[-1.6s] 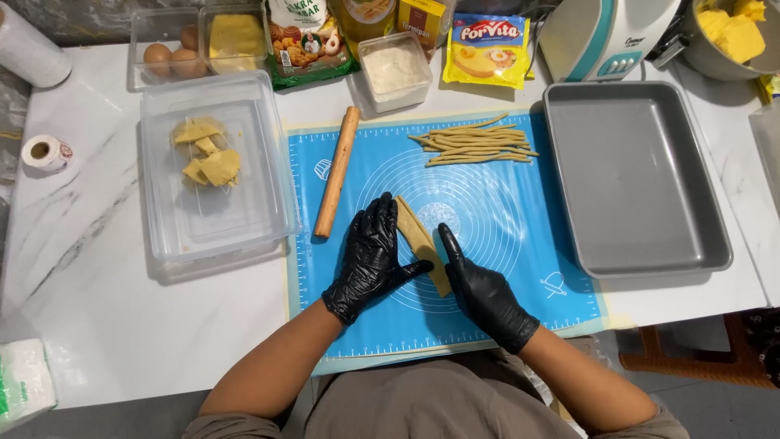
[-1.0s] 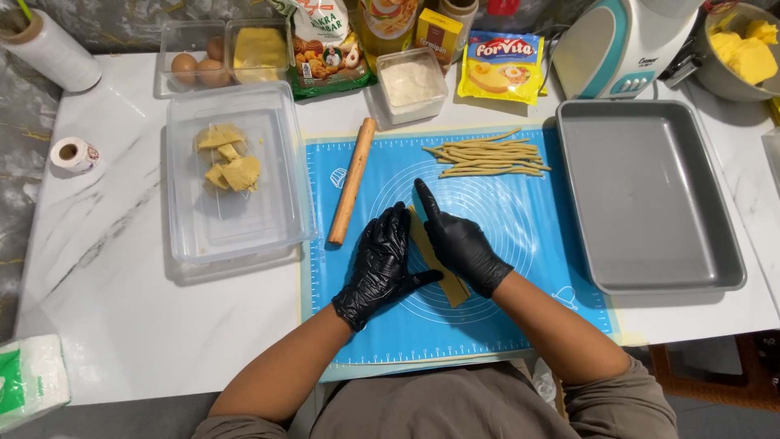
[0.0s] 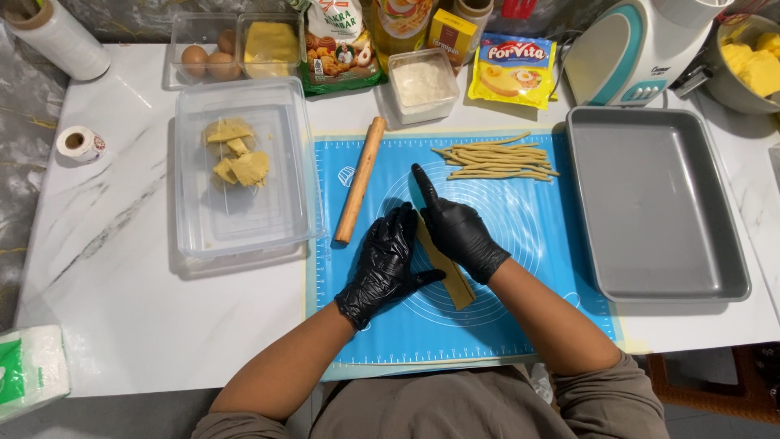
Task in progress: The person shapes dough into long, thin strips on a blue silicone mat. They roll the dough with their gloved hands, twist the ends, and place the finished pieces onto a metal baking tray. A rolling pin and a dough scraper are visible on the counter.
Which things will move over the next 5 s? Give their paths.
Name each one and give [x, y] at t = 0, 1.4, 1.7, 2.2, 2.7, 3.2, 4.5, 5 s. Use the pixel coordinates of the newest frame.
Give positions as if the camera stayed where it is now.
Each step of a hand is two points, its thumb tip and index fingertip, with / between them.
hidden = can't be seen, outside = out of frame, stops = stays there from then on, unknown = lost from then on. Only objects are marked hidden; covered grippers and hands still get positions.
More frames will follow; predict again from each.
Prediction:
teal dough scraper: [416, 191] hidden [409, 194] [426, 221] [440, 232] hidden [457, 266] [465, 276]
left hand: [441, 281]/[416, 216] [446, 277]/[416, 214] [441, 278]/[414, 216] [440, 279]/[416, 212] [444, 281]/[415, 214] [444, 281]/[414, 214] [463, 310]/[427, 229] [463, 309]/[426, 227]
right hand: [433, 225]/[426, 190] [425, 220]/[416, 192] [427, 225]/[416, 194] [438, 251]/[440, 233] [451, 267]/[444, 238] [456, 269]/[447, 259] [465, 296]/[465, 278] [471, 310]/[468, 278]

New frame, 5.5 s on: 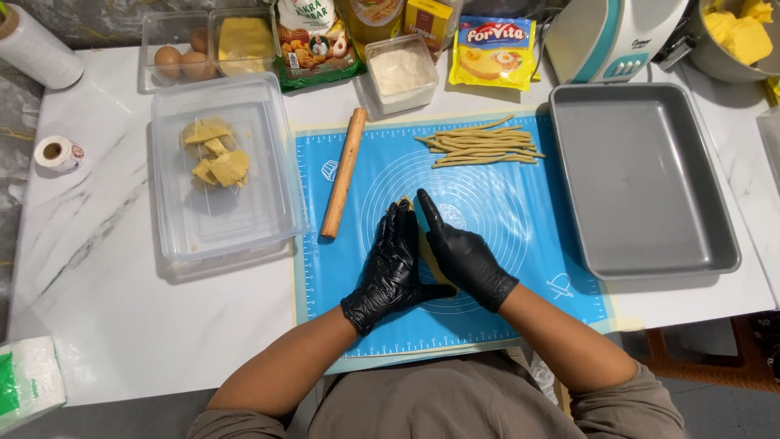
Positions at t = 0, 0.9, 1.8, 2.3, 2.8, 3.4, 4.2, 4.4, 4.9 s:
teal dough scraper: [420, 215] [401, 182] [396, 189] [394, 192] [402, 200] [412, 220] [428, 235] [427, 237] [438, 250]
left hand: [458, 296]/[416, 216] [434, 272]/[396, 208] [438, 273]/[401, 209] [438, 277]/[400, 212] [439, 275]/[397, 211] [439, 274]/[396, 206] [445, 283]/[400, 210] stops
right hand: [432, 249]/[426, 216] [418, 217]/[411, 185] [407, 214]/[392, 180] [419, 218]/[392, 188] [423, 228]/[411, 200] [422, 257]/[423, 227] [444, 268]/[432, 235] [445, 271]/[433, 237] [455, 286]/[446, 262]

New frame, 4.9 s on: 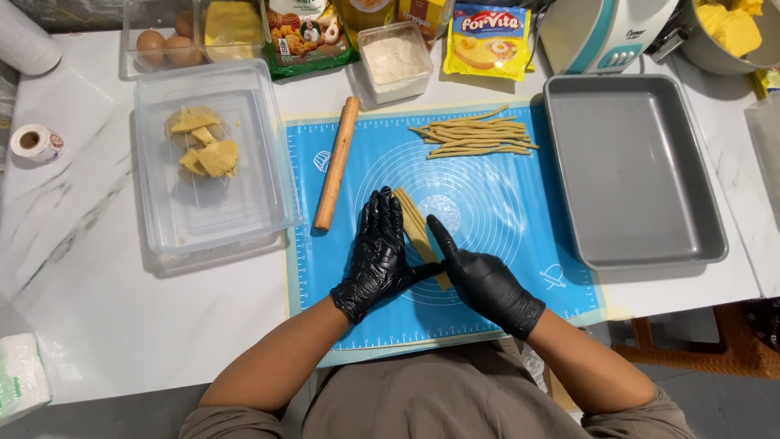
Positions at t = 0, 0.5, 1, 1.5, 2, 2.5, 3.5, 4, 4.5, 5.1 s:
teal dough scraper: [434, 241] [440, 252] [456, 257] [441, 247] [432, 245] [440, 251] [413, 218] [420, 216] [398, 189] [391, 187]
left hand: [442, 275]/[395, 201] [440, 273]/[395, 200] [436, 272]/[393, 199] [439, 278]/[395, 202] [439, 278]/[395, 205] [439, 277]/[396, 203] [437, 277]/[397, 201] [423, 246]/[387, 195] [421, 252]/[388, 198] [418, 251]/[385, 195]
right hand: [451, 277]/[443, 253] [445, 279]/[446, 259] [463, 281]/[462, 238] [448, 279]/[446, 236] [446, 280]/[436, 248] [448, 287]/[446, 250] [423, 265]/[421, 232] [426, 256]/[424, 224] [409, 227]/[408, 206] [407, 224]/[401, 196]

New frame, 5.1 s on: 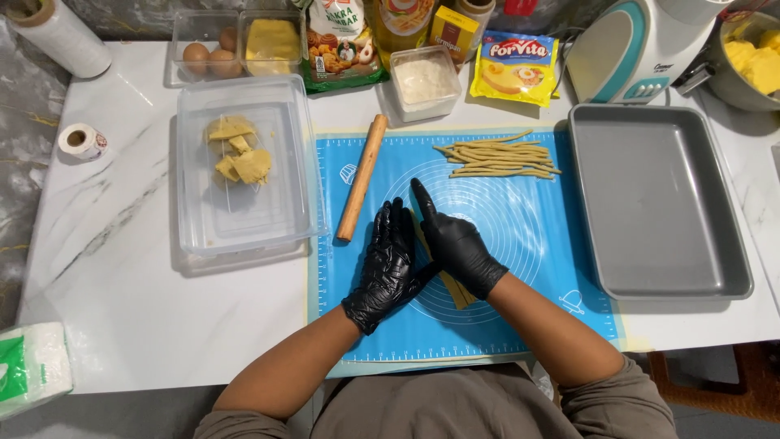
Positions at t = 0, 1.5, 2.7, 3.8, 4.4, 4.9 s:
teal dough scraper: [414, 205] [424, 227] [406, 199] [413, 219] [426, 232] [427, 237]
right hand: [427, 242]/[424, 214] [440, 259]/[429, 228] [423, 229]/[416, 197] [420, 260]/[423, 233] [444, 271]/[436, 245] [443, 273]/[435, 250]

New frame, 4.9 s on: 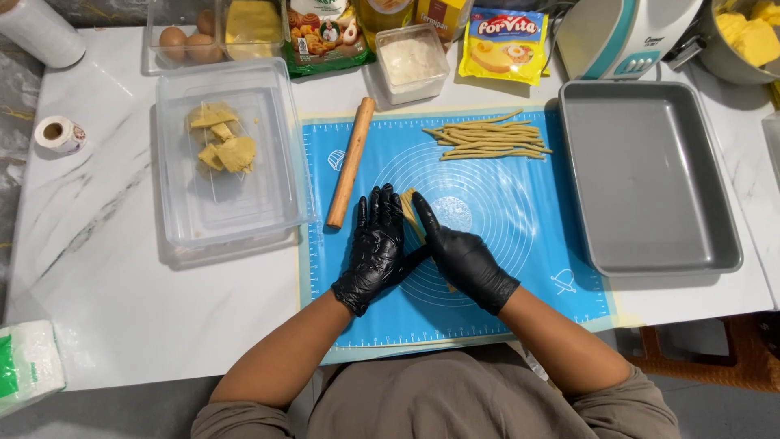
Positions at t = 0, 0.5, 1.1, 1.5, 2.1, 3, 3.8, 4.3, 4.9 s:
teal dough scraper: [418, 218] [434, 236] [441, 243] [443, 253] [461, 268] [445, 247] [445, 252] [434, 226] [438, 224]
left hand: [433, 252]/[396, 196] [438, 264]/[397, 200] [447, 281]/[406, 208] [444, 294]/[414, 210] [449, 282]/[410, 211] [426, 241]/[401, 196] [423, 235]/[401, 196] [417, 230]/[394, 191] [423, 238]/[395, 192]
right hand: [436, 254]/[427, 231] [447, 273]/[444, 251] [457, 280]/[448, 255] [456, 294]/[451, 270] [467, 292]/[464, 252] [452, 275]/[452, 234] [455, 274]/[455, 242] [442, 251]/[443, 207] [443, 254]/[447, 215]

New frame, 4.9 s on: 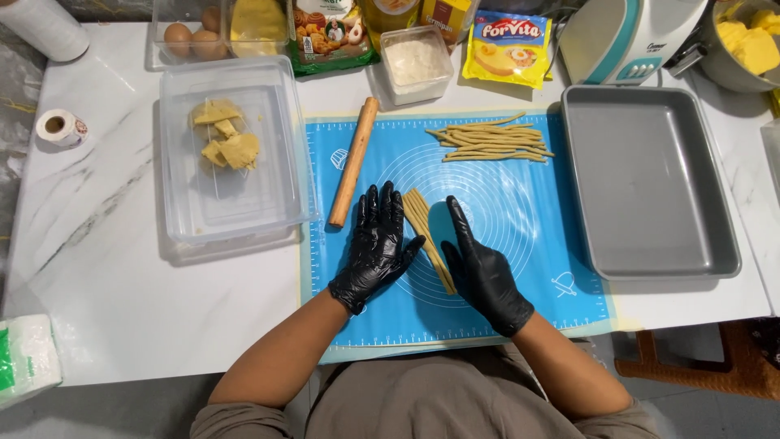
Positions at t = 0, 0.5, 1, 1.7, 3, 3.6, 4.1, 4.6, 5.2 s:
teal dough scraper: [441, 224] [426, 207] [419, 206] [415, 204] [394, 181] [396, 185] [404, 189] [405, 201] [425, 226]
long flat piece of dough: [428, 240] [425, 243] [421, 242] [420, 240] [429, 246] [437, 256] [447, 266] stops
left hand: [425, 239]/[398, 192] [422, 235]/[397, 192] [422, 236]/[395, 194] [421, 235]/[397, 193] [418, 238]/[397, 197] [420, 241]/[396, 199] [404, 216]/[396, 199] stops
right hand: [445, 254]/[450, 215] [430, 236]/[431, 204] [428, 235]/[425, 204] [425, 238]/[425, 211] [414, 213]/[393, 184] [415, 221]/[401, 191] [415, 233]/[405, 196] [441, 221]/[434, 207] [438, 263]/[433, 243]

